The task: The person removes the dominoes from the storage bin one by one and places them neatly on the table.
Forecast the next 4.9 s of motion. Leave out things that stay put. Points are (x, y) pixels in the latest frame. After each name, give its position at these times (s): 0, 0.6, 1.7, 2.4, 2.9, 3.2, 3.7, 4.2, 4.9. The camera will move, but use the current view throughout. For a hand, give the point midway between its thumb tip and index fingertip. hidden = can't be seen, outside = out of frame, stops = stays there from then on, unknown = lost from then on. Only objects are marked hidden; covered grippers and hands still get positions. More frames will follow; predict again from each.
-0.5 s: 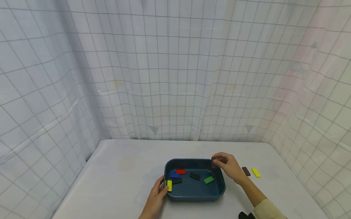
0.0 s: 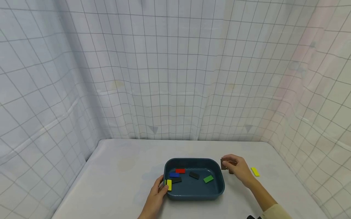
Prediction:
brown domino: (223, 164) (230, 171) (234, 181) stops
right hand: (216, 160) (223, 166) (226, 177) (227, 178) (220, 168) (209, 166) (198, 172) (199, 179) (198, 181)

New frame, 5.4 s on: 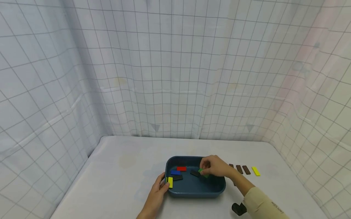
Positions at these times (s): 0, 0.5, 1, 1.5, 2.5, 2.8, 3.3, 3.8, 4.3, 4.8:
green domino: (203, 173) (209, 164) (228, 166) (240, 175) (245, 182) stops
right hand: (195, 171) (202, 162) (220, 163) (232, 171) (236, 178) (236, 177) (223, 166) (196, 165) (187, 173) (187, 175)

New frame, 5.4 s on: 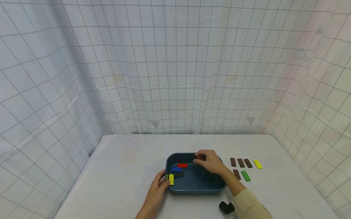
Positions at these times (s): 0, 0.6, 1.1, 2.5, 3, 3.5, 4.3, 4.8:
black domino: (200, 158) (204, 150) (228, 151) (254, 175) stops
right hand: (188, 160) (196, 151) (219, 151) (246, 172) (247, 173) (246, 171) (226, 160) (198, 158)

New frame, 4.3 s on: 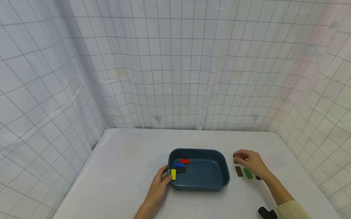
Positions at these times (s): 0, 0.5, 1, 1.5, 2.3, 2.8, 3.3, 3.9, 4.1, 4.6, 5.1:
red domino: (185, 161) (185, 161) (185, 161) (185, 161) (185, 162) (186, 164) (187, 158) (197, 154) (202, 154) (210, 155) (218, 155)
right hand: (228, 157) (200, 154) (192, 156) (183, 159) (181, 162) (181, 165) (182, 160) (191, 157) (196, 157) (205, 158) (212, 158)

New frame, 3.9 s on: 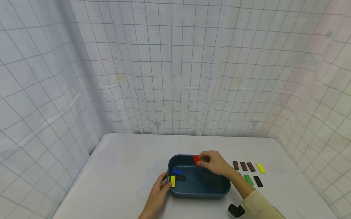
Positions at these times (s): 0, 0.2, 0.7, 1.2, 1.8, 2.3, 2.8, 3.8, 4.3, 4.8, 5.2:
red domino: (197, 160) (202, 160) (211, 161) (218, 161) (233, 163) (244, 167) (257, 173) (267, 181) stops
right hand: (192, 163) (197, 163) (205, 164) (212, 164) (226, 166) (237, 169) (251, 175) (260, 183) (260, 181) (259, 175) (252, 171)

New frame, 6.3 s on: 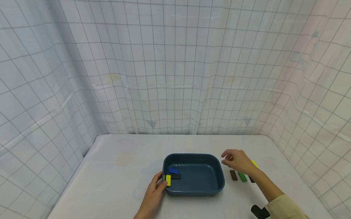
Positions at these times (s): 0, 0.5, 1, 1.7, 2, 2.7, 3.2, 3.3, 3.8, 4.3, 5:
blue domino: (173, 170) (173, 170) (173, 170) (173, 170) (172, 170) (171, 170) (175, 166) (177, 165) (186, 165) (192, 164) (208, 164)
right hand: (216, 160) (199, 162) (182, 166) (170, 168) (169, 170) (169, 169) (172, 165) (174, 166) (183, 166) (190, 165) (205, 166)

